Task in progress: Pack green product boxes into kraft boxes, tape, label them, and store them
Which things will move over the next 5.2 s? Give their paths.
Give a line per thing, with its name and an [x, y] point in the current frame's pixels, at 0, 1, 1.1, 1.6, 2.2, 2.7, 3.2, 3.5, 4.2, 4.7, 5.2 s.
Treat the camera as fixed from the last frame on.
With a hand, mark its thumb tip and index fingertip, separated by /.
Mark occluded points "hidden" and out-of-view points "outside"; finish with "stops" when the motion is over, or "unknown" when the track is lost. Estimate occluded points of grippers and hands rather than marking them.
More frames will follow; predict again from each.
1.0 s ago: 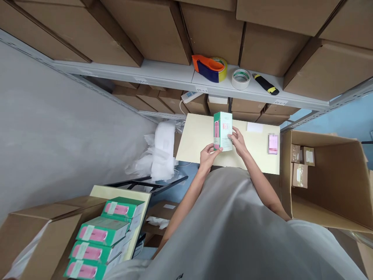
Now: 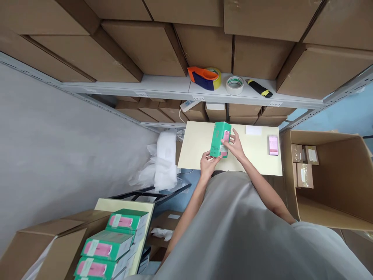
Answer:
green product box: [220, 140] [223, 145] [225, 144] [215, 150] [224, 148] [234, 139] [228, 148] [230, 149] [228, 139] [222, 134] [212, 152]
left hand: [223, 156]/[214, 152] [223, 161]/[212, 155] [224, 162]/[212, 154] [205, 141]/[215, 147] [216, 145]/[217, 145] [225, 147]/[219, 147] [231, 139]/[226, 135] [226, 148]/[222, 146] [220, 150]/[221, 151] [221, 150]/[214, 142] [213, 165]/[204, 157]
right hand: [221, 140]/[231, 128] [226, 139]/[234, 128] [229, 139]/[234, 130] [218, 161]/[215, 152] [223, 156]/[224, 147] [242, 129]/[244, 133] [233, 149]/[226, 156] [236, 142]/[235, 144] [235, 130]/[234, 124] [226, 134]/[225, 131] [210, 157]/[213, 153]

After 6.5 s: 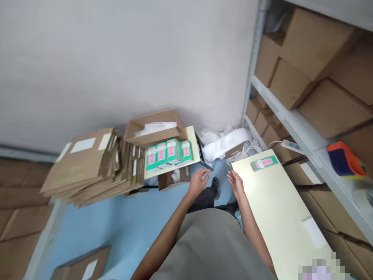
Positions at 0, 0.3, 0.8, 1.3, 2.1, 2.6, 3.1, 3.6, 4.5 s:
kraft box with white label: [79, 159] [79, 159] [79, 159] [76, 165] [56, 170] [87, 155] [108, 127] [114, 132] [229, 153]
flattened kraft box with white label: hidden hidden hidden hidden hidden [39, 172] [77, 168] [65, 175] hidden
left hand: [208, 173]/[210, 173] [167, 171]/[169, 171] [91, 182]/[104, 185] [72, 182]/[84, 187] [48, 192]/[59, 192] [42, 186]/[66, 173] [111, 182]/[100, 171] [101, 172]/[96, 168] [202, 159]/[205, 153]
right hand: [232, 173]/[231, 171] [191, 169]/[194, 168] [107, 175]/[118, 173] [77, 182]/[91, 179] [45, 174]/[67, 168] [50, 173]/[72, 166] [85, 153]/[99, 146] [96, 153]/[113, 146] [225, 199]/[234, 199]

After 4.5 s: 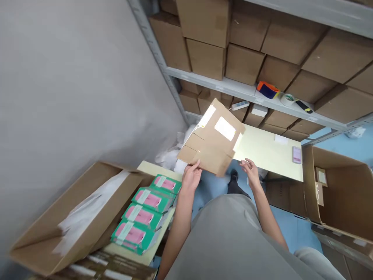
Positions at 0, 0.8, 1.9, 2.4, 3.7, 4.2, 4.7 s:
kraft box with white label: [213, 138] [276, 131] [274, 127] [274, 125] hidden [267, 130] [264, 135]
left hand: [200, 160]/[196, 154] [260, 133]/[254, 127] [253, 131]/[255, 130] [264, 137]/[261, 130] unknown
right hand: [243, 162]/[245, 159] [287, 146]/[286, 143] [284, 138]/[282, 141] [275, 140]/[275, 138] unknown

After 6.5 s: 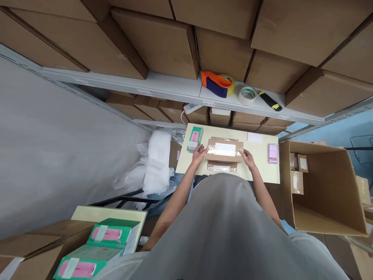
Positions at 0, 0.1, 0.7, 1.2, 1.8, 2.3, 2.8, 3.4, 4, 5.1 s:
kraft box with white label: [224, 153] [224, 153] [222, 164] [222, 164] [222, 164] [222, 164] [222, 164] [222, 164] [219, 151] [221, 149]
orange and blue tape dispenser: [217, 84] [217, 84] [217, 84] [214, 84] [222, 138] [222, 150] [221, 154] [226, 158] [230, 147] [226, 147]
left hand: [209, 148]/[204, 144] [210, 147]/[204, 142] [208, 127]/[206, 121] [206, 104]/[207, 92] [212, 151]/[214, 151] [216, 162]/[216, 159] [215, 151]/[212, 146] [217, 152]/[216, 155] [206, 145]/[205, 149] [210, 146]/[209, 151]

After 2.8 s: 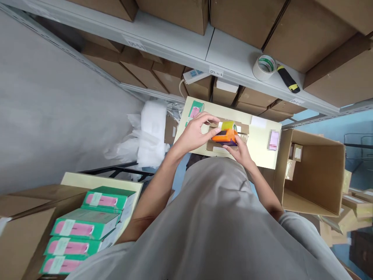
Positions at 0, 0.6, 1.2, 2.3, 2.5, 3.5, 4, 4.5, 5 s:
kraft box with white label: [233, 135] [233, 135] [220, 131] [222, 130] [224, 131] [226, 132] stops
orange and blue tape dispenser: [226, 135] [230, 139] [234, 128] [228, 126] [229, 127] [260, 128] [269, 135] [261, 135] [261, 136]
left hand: [221, 130]/[218, 123] [222, 131]/[220, 134] [208, 123]/[206, 128] [211, 126]/[209, 131] [211, 128]/[209, 131] [211, 128]/[207, 128] [211, 130]/[207, 129] [211, 130]/[208, 129] [211, 128]/[209, 127]
right hand: [222, 145]/[225, 139] [230, 150]/[233, 147] [237, 135]/[243, 134] [229, 133]/[236, 134] [230, 135]/[237, 135] [258, 138]/[261, 142] [261, 144]/[265, 145] [252, 143]/[253, 138] [254, 141]/[254, 139]

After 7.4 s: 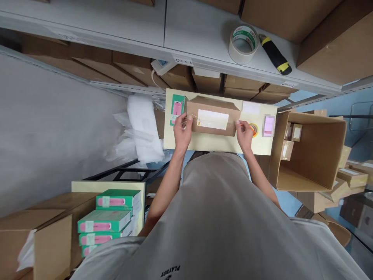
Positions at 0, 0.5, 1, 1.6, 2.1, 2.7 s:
kraft box with white label: [213, 117] [212, 121] [213, 119] [214, 122] [214, 124] [216, 127]
left hand: [189, 117]/[188, 115] [189, 125]/[193, 133] [183, 110]/[190, 116] [194, 123]/[191, 121] [196, 127]/[188, 120] [187, 133]/[189, 132]
right hand: [237, 121]/[235, 123] [230, 133]/[230, 138] [242, 115]/[232, 120] [230, 124]/[235, 124] [232, 129]/[238, 124] [240, 133]/[241, 136]

